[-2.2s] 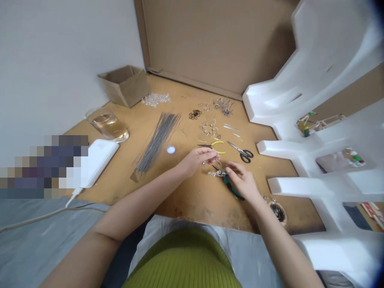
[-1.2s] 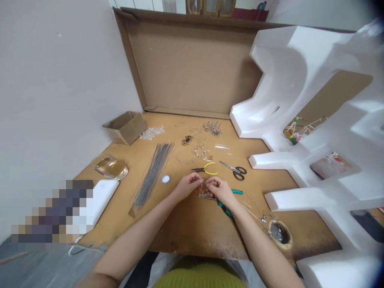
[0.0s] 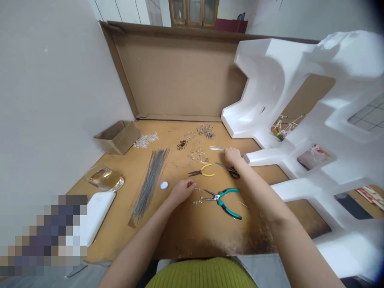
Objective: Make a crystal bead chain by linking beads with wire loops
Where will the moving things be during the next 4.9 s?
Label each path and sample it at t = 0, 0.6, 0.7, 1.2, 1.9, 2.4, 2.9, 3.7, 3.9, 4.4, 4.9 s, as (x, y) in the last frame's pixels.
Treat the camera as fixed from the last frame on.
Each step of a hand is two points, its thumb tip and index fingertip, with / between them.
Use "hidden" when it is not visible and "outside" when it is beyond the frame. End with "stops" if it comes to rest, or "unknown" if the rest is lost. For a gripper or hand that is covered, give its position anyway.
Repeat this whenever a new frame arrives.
thin wire pin: hidden (213, 157) (211, 161) (211, 165) (209, 173) (208, 181) (205, 182) (204, 184) (204, 184) hidden hidden
left hand: (196, 183)/(194, 189) (199, 169)/(202, 168) (207, 166)/(210, 165) (208, 168)/(209, 171) (209, 175)/(207, 173) (208, 181)/(206, 181) (206, 183)/(203, 183) (206, 185)/(205, 185) (203, 183)/(202, 184) (201, 181)/(200, 182) (199, 178)/(197, 180)
right hand: (223, 156)/(225, 151) (219, 164)/(219, 164) (219, 167)/(216, 168) (214, 170)/(211, 170) (211, 176)/(211, 174) (209, 184)/(210, 183) (207, 186)/(209, 185) (204, 189)/(204, 180) (209, 185)/(207, 178) (227, 214)/(221, 188) (230, 207)/(222, 192)

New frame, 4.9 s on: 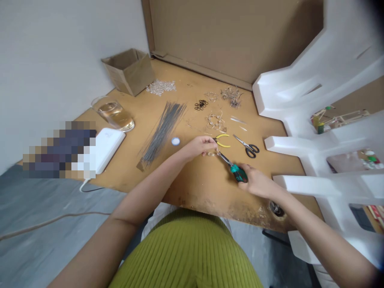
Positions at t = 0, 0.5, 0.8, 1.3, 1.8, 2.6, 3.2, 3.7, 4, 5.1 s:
green-handled pliers: (234, 169) (242, 178) (259, 166) (249, 164) (249, 161) (246, 161) (245, 160) (246, 161) (250, 163) (244, 161)
left hand: (219, 146)/(215, 148) (218, 149)/(214, 149) (217, 150)/(215, 151) (219, 151)/(215, 152) (218, 155)/(214, 155) (218, 159)/(214, 159) (219, 159)/(214, 159) (222, 159)/(218, 160) (222, 158)/(220, 160) (219, 152)/(215, 152)
right hand: (241, 183)/(235, 167) (254, 188)/(243, 172) (275, 183)/(249, 169) (252, 171)/(250, 158) (254, 160)/(249, 150) (253, 158)/(245, 151) (254, 157)/(244, 152) (254, 162)/(247, 155) (262, 169)/(263, 169) (256, 160)/(245, 151)

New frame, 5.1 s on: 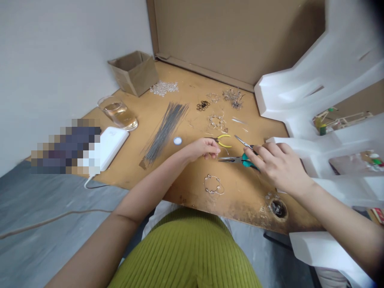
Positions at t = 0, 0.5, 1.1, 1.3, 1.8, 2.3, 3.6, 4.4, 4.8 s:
crystal bead chain: (213, 184) (213, 184) (213, 184) (213, 184) (213, 184) (213, 184) (218, 187) (228, 158) (232, 158)
left hand: (220, 151)/(216, 151) (220, 152)/(217, 152) (220, 152)/(215, 152) (219, 152)/(215, 152) (223, 152)/(219, 153) (217, 146)/(215, 148) (220, 186)/(224, 179) (225, 153)/(219, 152) (229, 156)/(223, 155)
right hand: (257, 159)/(247, 150) (254, 157)/(244, 150) (255, 158)/(242, 150) (255, 158)/(243, 150) (254, 164)/(250, 157) (250, 168)/(246, 159) (238, 157)/(237, 158) (244, 152)/(240, 153) (241, 155)/(237, 156)

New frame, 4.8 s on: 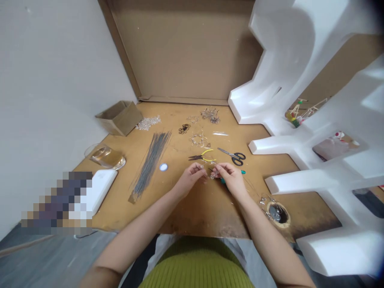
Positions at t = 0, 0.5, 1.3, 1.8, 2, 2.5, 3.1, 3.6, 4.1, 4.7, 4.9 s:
crystal bead chain: (211, 171) (209, 175) (204, 175) (203, 180) (204, 183) stops
left hand: (207, 170)/(203, 170) (209, 169)/(204, 167) (201, 163)/(200, 169) (204, 165)/(202, 172) (206, 167)/(205, 173) (208, 171)/(205, 176) (205, 168)/(202, 174) (206, 169)/(204, 174) (207, 170)/(204, 176) (213, 177)/(209, 176) (211, 175)/(208, 176)
right hand: (216, 167)/(215, 168) (212, 169)/(213, 172) (215, 170)/(211, 174) (210, 177)/(207, 180) (214, 169)/(212, 175) (214, 170)/(212, 171) (211, 176)/(209, 176) (212, 176)/(211, 171) (211, 181)/(211, 175) (210, 176)/(212, 175) (211, 176)/(212, 178)

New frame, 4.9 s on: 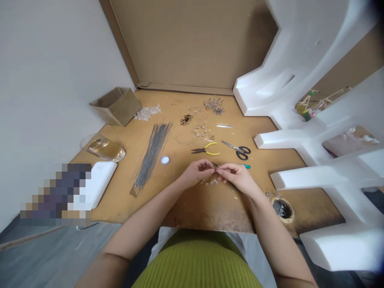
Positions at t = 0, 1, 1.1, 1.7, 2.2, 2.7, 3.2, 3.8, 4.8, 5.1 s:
green-handled pliers: (232, 170) (232, 170) (232, 170) (232, 170) (228, 174) (234, 171) (237, 177) (235, 178) stops
crystal bead chain: (212, 178) (210, 183) (210, 183) (209, 185) (207, 180) (206, 177) stops
left hand: (216, 170)/(212, 171) (215, 173)/(213, 173) (215, 174)/(214, 172) (218, 178)/(215, 177) (213, 167)/(212, 170) (209, 164)/(208, 168) (209, 163)/(206, 168) stops
right hand: (217, 172)/(217, 173) (215, 173)/(217, 175) (216, 173)/(218, 175) (214, 174)/(216, 175) (234, 185)/(233, 165) (238, 178)/(236, 171) (245, 186)/(239, 180) (244, 185)/(240, 184) (242, 185)/(239, 182) (241, 184)/(235, 179)

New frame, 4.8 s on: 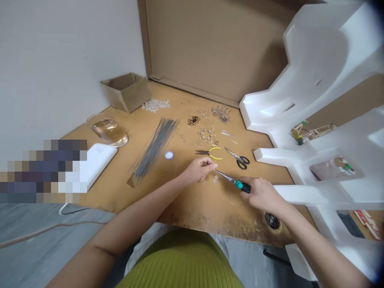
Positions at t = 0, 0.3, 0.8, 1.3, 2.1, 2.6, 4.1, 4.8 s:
green-handled pliers: (239, 185) (237, 184) (236, 185) (241, 186) (242, 188) (244, 191) (255, 176) (243, 172)
crystal bead chain: (210, 176) (210, 176) (211, 175) (212, 173) (215, 172) (211, 177) (207, 187) (218, 180)
left hand: (218, 166)/(211, 169) (218, 166)/(211, 169) (218, 165)/(211, 168) (215, 161)/(212, 164) (214, 165)/(211, 161) (215, 165)/(213, 167) (219, 174)/(214, 179) (221, 174)/(217, 171)
right hand: (244, 191)/(240, 189) (242, 191)/(236, 185) (238, 192)/(238, 192) (244, 191)/(242, 190) (244, 194)/(241, 191) (248, 199)/(244, 190) (250, 183)/(246, 178) (230, 172)/(233, 170)

